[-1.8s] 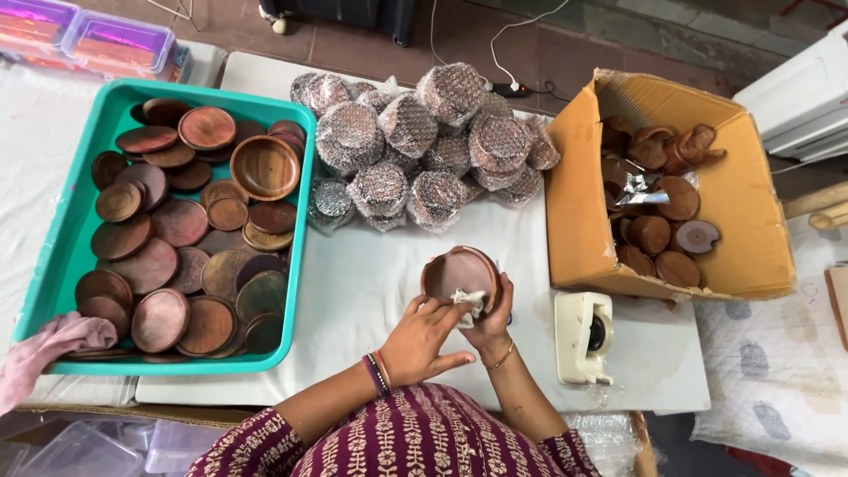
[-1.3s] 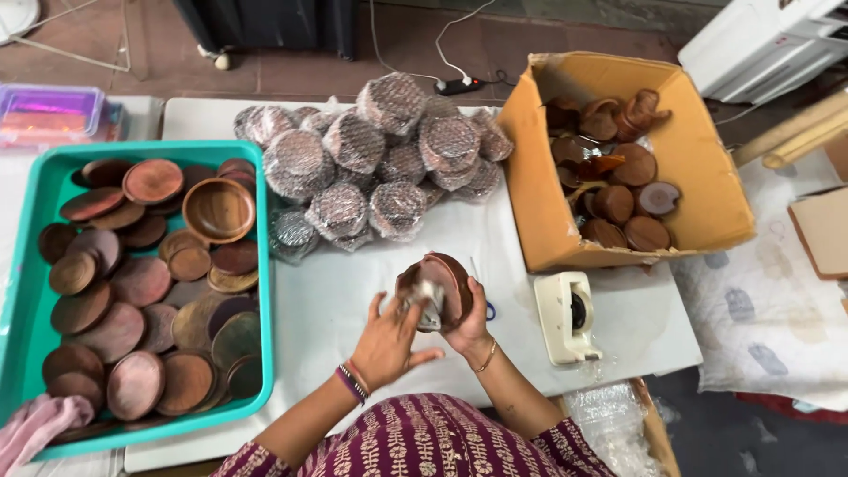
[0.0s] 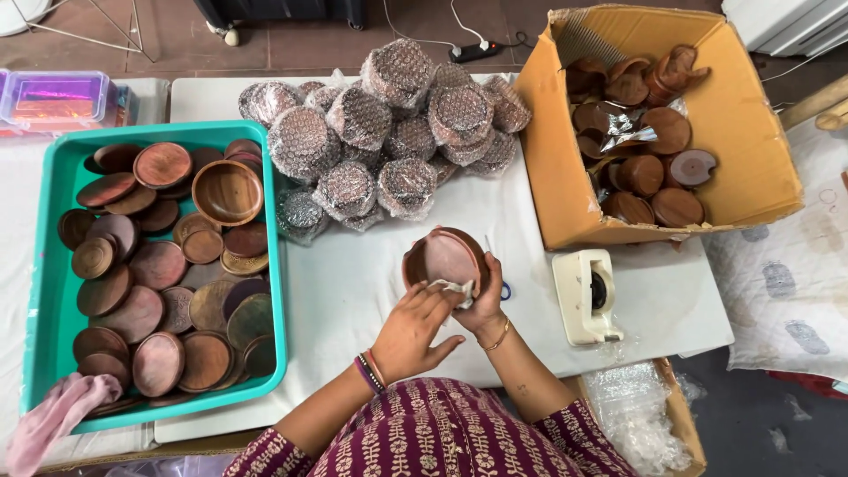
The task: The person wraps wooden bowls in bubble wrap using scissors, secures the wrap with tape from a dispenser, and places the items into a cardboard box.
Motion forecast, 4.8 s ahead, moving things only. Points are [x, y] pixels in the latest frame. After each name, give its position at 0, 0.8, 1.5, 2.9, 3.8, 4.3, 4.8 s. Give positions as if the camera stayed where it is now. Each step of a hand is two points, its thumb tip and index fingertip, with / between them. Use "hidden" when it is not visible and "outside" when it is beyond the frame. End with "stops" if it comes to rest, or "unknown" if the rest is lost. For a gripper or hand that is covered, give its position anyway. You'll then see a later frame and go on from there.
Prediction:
notched wooden bowl (coaster holder): [445, 266] [433, 296] [424, 260] [384, 290] [384, 289] [399, 282] [420, 291]
small white wiping cloth: [456, 291] [421, 287] [398, 297] hidden hidden hidden [404, 303]
left hand: [460, 339]/[457, 292] [431, 298]/[436, 294] [378, 278]/[381, 238] [329, 259]/[398, 249] [336, 277]/[375, 257] [356, 274]/[395, 249] [400, 254]/[381, 216]
right hand: [493, 253]/[442, 245] [466, 261]/[435, 255] [419, 306]/[446, 291] [435, 341]/[437, 305] outside [427, 323]/[422, 306] [453, 289]/[425, 279]

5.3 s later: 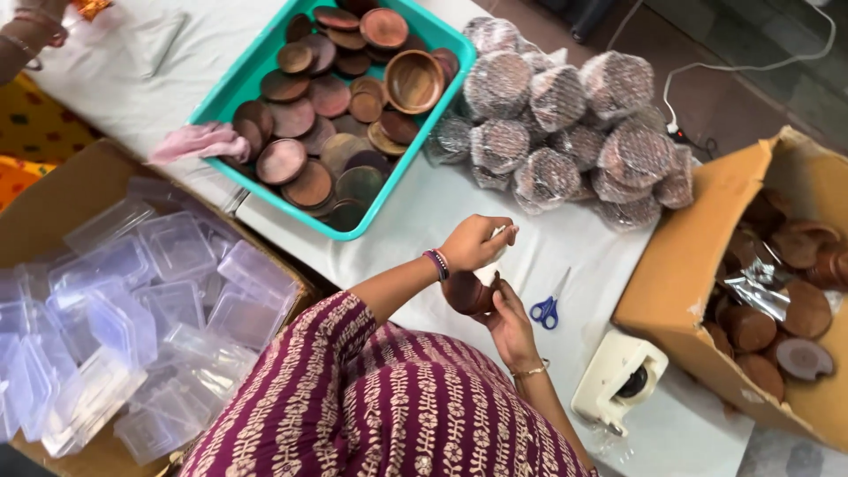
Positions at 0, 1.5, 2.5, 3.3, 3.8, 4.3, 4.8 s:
notched wooden bowl (coaster holder): [469, 291] [518, 272] stops
small white wiping cloth: [501, 233] [465, 269] [471, 274] [466, 300] [450, 279] [461, 228] [482, 245]
reddish-brown wooden coaster: [292, 117] [340, 92] [505, 250] [521, 273] stops
olive-tan wooden coaster: [344, 155] [344, 155] [344, 155] [344, 155] [344, 153] [461, 247] [454, 252]
left hand: [516, 235]/[511, 241] [321, 91]/[318, 110] [491, 238]/[496, 240] [386, 160]/[385, 136] [346, 163]/[336, 140] [462, 212]/[482, 211] [471, 219]/[492, 229]
right hand: [499, 290]/[485, 274] [466, 272]/[463, 257] [471, 288]/[468, 269] [478, 304]/[476, 292] [466, 281]/[462, 269] [483, 243]/[482, 222] [467, 269]/[485, 229]

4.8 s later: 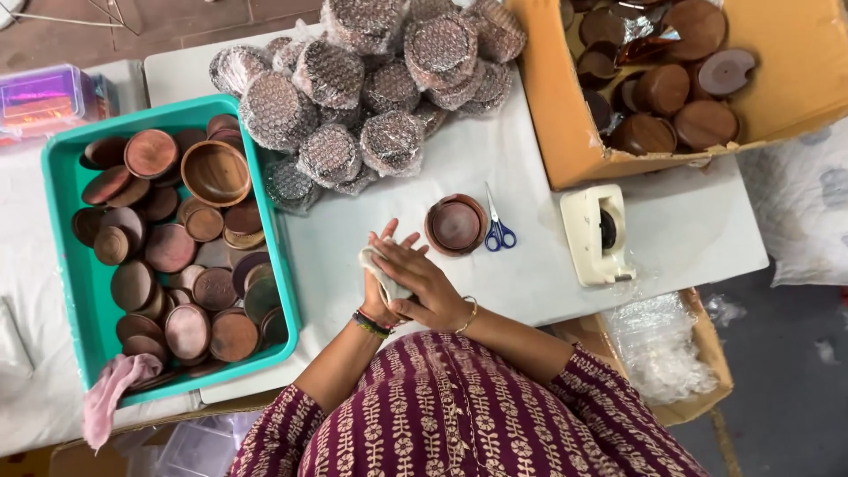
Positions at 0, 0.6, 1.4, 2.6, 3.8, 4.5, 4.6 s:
small white wiping cloth: [380, 272] [392, 271] [405, 266] [479, 239] [407, 203] [401, 238] [395, 255]
olive-tan wooden coaster: [382, 276] [397, 236] [395, 238] [445, 234] hidden hidden hidden
dark greenish wooden coaster: [262, 298] [262, 298] [262, 298] [262, 298] [408, 239] [385, 251] [378, 251]
left hand: [368, 239]/[397, 221] [355, 214]/[398, 190] [351, 221]/[405, 201] [335, 260]/[326, 244] [398, 220]/[413, 204] [341, 221]/[397, 197] [331, 223]/[386, 192]
right hand: [386, 303]/[371, 255] [399, 337]/[381, 275] [404, 293]/[400, 243] [466, 226]/[474, 225] [409, 222]/[405, 182] [406, 240]/[398, 204] [403, 257]/[396, 215]

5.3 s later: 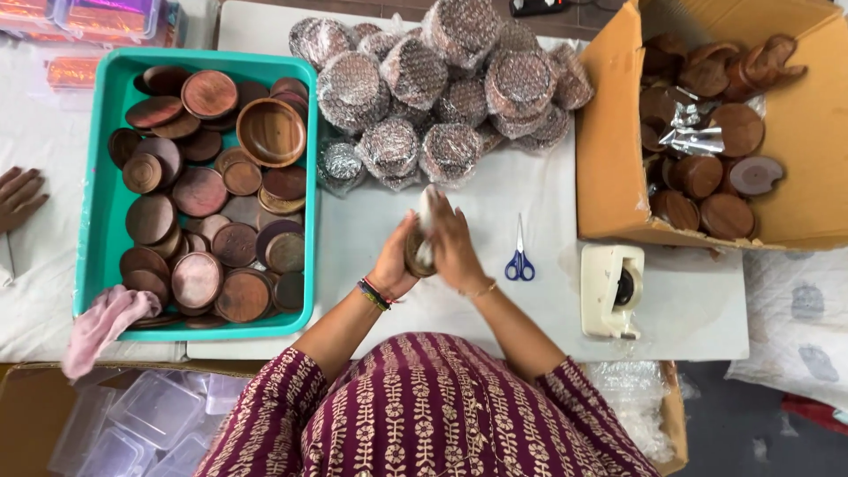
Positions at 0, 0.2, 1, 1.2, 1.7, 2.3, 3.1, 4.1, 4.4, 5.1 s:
small white wiping cloth: [427, 219] [466, 230] [503, 253] [502, 258] [467, 248] [431, 207] [412, 275] [514, 240] [506, 244] [341, 261]
dark greenish wooden coaster: [420, 249] [435, 244] [431, 234] [431, 234] [431, 234] hidden hidden hidden hidden hidden
pinkish wooden coaster: [196, 280] [196, 280] [196, 280] [182, 280] [237, 236] [432, 218] [415, 246] [438, 239] [445, 242] [445, 242]
left hand: [405, 208]/[440, 209] [428, 230]/[433, 213] [321, 234]/[307, 211] [243, 253]/[211, 238] [227, 231]/[220, 210] [431, 188]/[442, 176] [401, 207]/[440, 196] [417, 259]/[425, 221] [419, 251]/[410, 216] [343, 271]/[342, 255]
right hand: [426, 233]/[429, 196] [472, 216]/[466, 201] [506, 244]/[507, 237] [505, 248]/[503, 242] [475, 237]/[471, 231] [439, 197]/[427, 167] [412, 260]/[418, 212] [525, 233]/[514, 228] [517, 237]/[508, 232] [424, 281]/[428, 237]

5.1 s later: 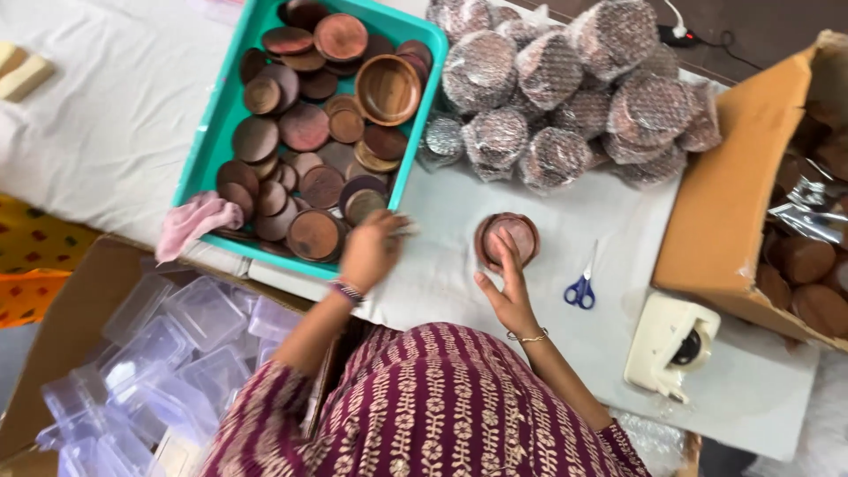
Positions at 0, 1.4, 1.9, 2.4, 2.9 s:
bubble wrap sheet: [630, 434] [630, 434] [608, 425] [619, 433] [658, 458]
left hand: [400, 239]/[404, 224] [372, 264]/[359, 238] [431, 286]/[431, 271] [484, 306]/[495, 287] [530, 328]/[543, 313]
right hand: [475, 274]/[493, 234] [617, 426]/[621, 431] [599, 406]/[613, 423] [642, 427]/[665, 448] outside/[704, 470]

